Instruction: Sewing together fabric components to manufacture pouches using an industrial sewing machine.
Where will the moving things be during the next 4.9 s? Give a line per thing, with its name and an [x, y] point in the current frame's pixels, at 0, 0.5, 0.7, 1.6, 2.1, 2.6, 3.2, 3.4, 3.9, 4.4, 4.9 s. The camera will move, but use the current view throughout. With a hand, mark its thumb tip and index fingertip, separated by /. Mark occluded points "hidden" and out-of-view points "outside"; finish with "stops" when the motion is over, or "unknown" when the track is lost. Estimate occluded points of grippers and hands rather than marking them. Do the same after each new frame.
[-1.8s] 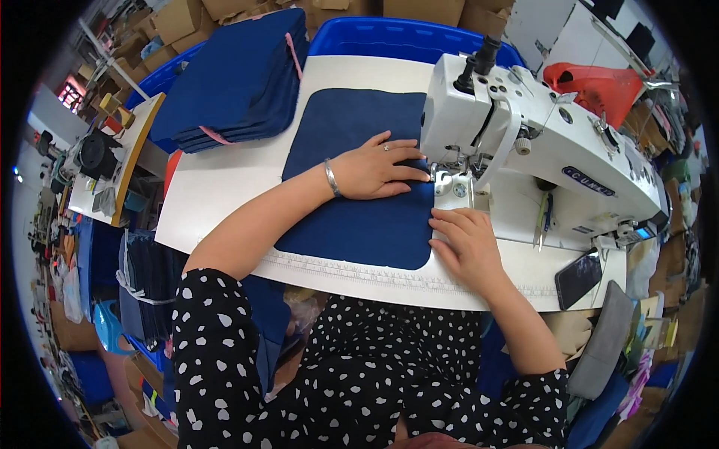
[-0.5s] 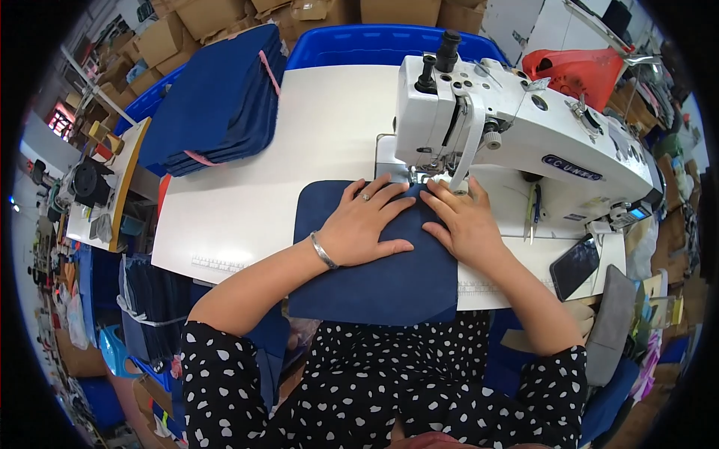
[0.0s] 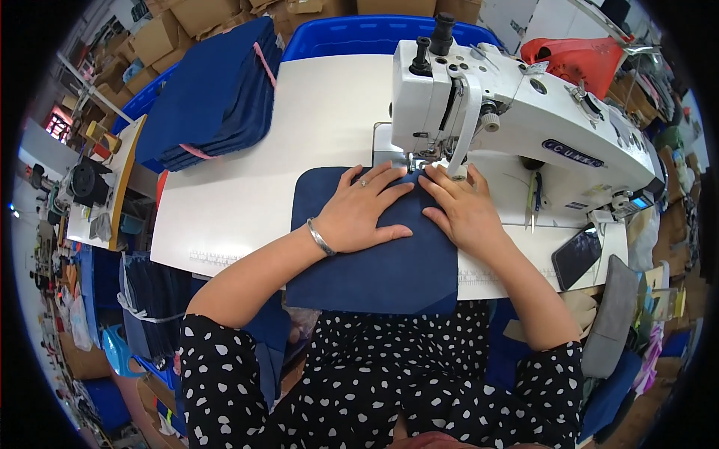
navy fabric panel with pocket layer: [376, 247] [376, 245] [375, 245] [375, 241] [374, 242] [372, 241] [372, 231] [370, 227] [371, 227] [369, 218] [374, 221]
left hand: [404, 234]/[407, 187] [405, 231]/[409, 185] [403, 228]/[410, 185] [397, 313]/[418, 283] [386, 311]/[404, 301] [381, 317]/[402, 304] [385, 286]/[403, 269] [386, 279]/[402, 265] [384, 277]/[402, 264] [380, 264]/[402, 251] [375, 264]/[401, 249]
right hand: [426, 212]/[424, 179] [432, 217]/[432, 181] [440, 220]/[443, 194] [439, 232]/[438, 209] [440, 312]/[421, 299] [439, 317]/[419, 304] [440, 282]/[420, 269] [439, 269]/[423, 251] [442, 222]/[445, 191] [442, 217]/[441, 189] [432, 209]/[440, 183]

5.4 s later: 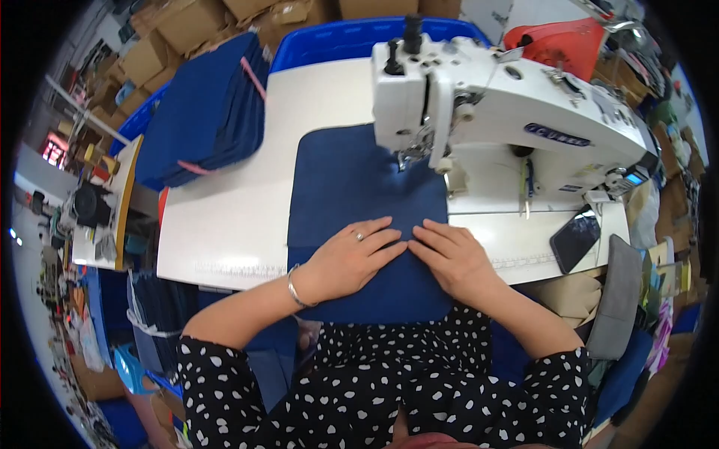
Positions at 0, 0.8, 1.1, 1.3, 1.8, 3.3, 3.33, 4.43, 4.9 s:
navy fabric panel with pocket layer: [366, 222] [368, 218] [368, 200] [368, 191] [366, 166] [368, 158] [367, 158] [375, 154] [373, 153]
left hand: [379, 261]/[402, 244] [381, 259]/[400, 241] [382, 239]/[401, 221] [381, 229]/[401, 210] [379, 198]/[400, 180] [383, 180]/[396, 168] [383, 179]/[396, 168] [392, 184]/[406, 170] [399, 180]/[408, 168]
right hand: [430, 262]/[414, 242] [429, 259]/[416, 241] [425, 241]/[416, 223] [423, 231]/[415, 212] [419, 204]/[413, 183] [453, 146]/[448, 156] [452, 145]/[448, 156] [458, 164]/[458, 158] [458, 157]/[456, 156]

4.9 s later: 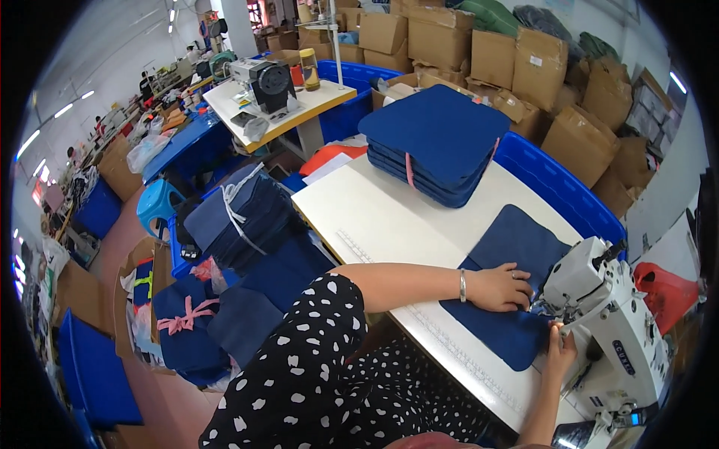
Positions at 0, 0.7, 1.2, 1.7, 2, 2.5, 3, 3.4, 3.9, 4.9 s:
navy fabric panel with pocket layer: [511, 281] [455, 318] [466, 317] [472, 310] [474, 300] [482, 298] [473, 299] [472, 298] [472, 299] [495, 285]
left hand: [512, 313]/[523, 310] [465, 310]/[464, 272] [471, 316]/[493, 298] [487, 330]/[508, 313] [490, 322]/[515, 304] [487, 324]/[511, 309] [398, 373]/[434, 340] [372, 307]/[407, 303] [367, 302]/[401, 302] [399, 269]/[425, 275]
right hand: [553, 328]/[552, 326] [519, 338]/[524, 331] [510, 348]/[512, 332] [510, 348]/[511, 335] [508, 347]/[513, 328] [508, 346]/[516, 326] [460, 403]/[461, 382] [465, 397]/[463, 385] [466, 407]/[464, 387] [482, 377]/[485, 362]

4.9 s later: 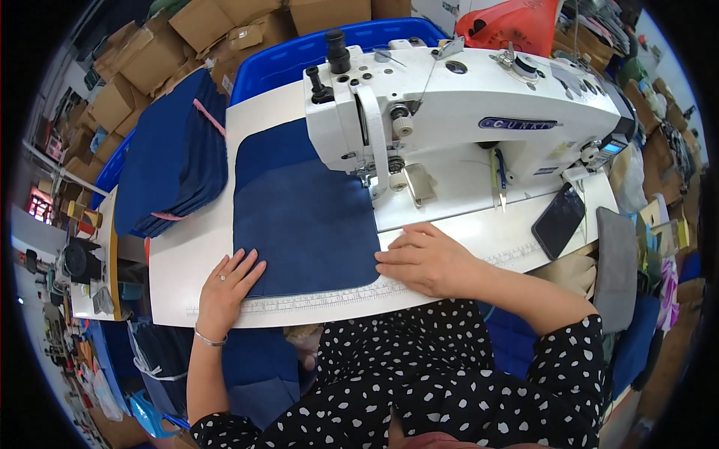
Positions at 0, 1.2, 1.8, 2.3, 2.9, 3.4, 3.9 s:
navy fabric panel with pocket layer: [303, 211] [285, 178] [279, 167] [270, 160] [257, 221] [220, 378] [209, 403]
left hand: [243, 283]/[262, 262] [348, 235]/[361, 206] [346, 224]/[355, 207] [346, 201]/[354, 187] [366, 274]/[348, 216] [265, 394]/[273, 373] [225, 328]/[220, 314]
right hand: [398, 280]/[383, 268] [392, 239]/[376, 231] [388, 218]/[374, 209] [390, 211]/[377, 198] [401, 202]/[389, 191] [408, 184]/[397, 175] [405, 195]/[395, 186]

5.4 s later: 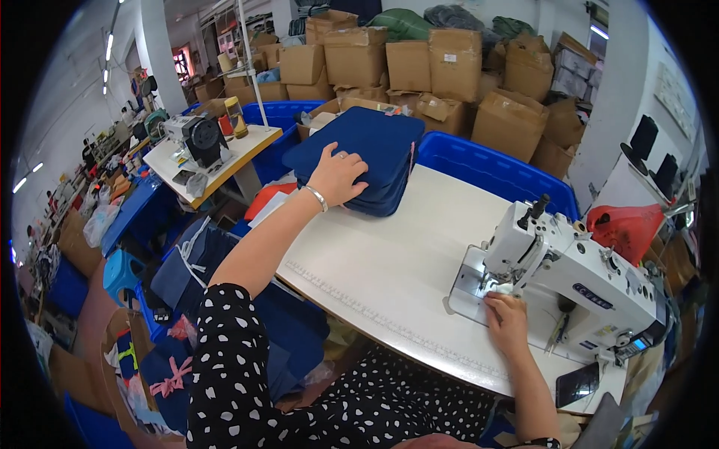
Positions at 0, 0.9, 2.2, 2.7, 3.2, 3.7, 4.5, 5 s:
navy rounded fabric panel: [362, 144] [361, 144] [401, 328] [388, 303] [383, 316] [397, 311] [404, 313] [406, 312]
left hand: [362, 183]/[362, 172] [369, 177]/[364, 173] [407, 366]/[423, 336] [252, 239]/[245, 228] [238, 260]/[233, 247] [344, 281]/[349, 259] [203, 251]/[203, 252] [192, 250]/[194, 251]
right hand: [489, 311]/[487, 302] [490, 312]/[487, 303] [467, 330]/[475, 309] [471, 336]/[482, 308] [431, 359]/[431, 322] [447, 344]/[457, 313] [457, 332]/[462, 308] [454, 335]/[454, 310]

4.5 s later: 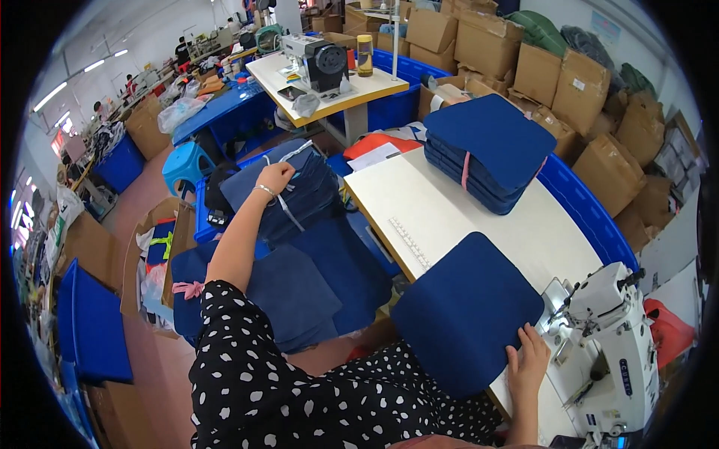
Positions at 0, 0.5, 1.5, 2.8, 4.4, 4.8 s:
navy rounded fabric panel: [467, 312] [470, 311] [471, 310] [463, 322] [464, 331] [469, 335]
gray-blue fabric pocket piece: [261, 177] [260, 174] [268, 169] [477, 313] [497, 340] [499, 344]
left hand: [293, 171]/[291, 171] [280, 165]/[280, 168] [300, 168]/[297, 166] [511, 305]/[523, 295] [521, 314]/[519, 305] [527, 318]/[530, 309]
right hand: [507, 352]/[522, 332] [503, 354]/[516, 331] [506, 354]/[517, 332] [496, 352]/[509, 335] [522, 346]/[524, 347] [525, 351]/[526, 356]

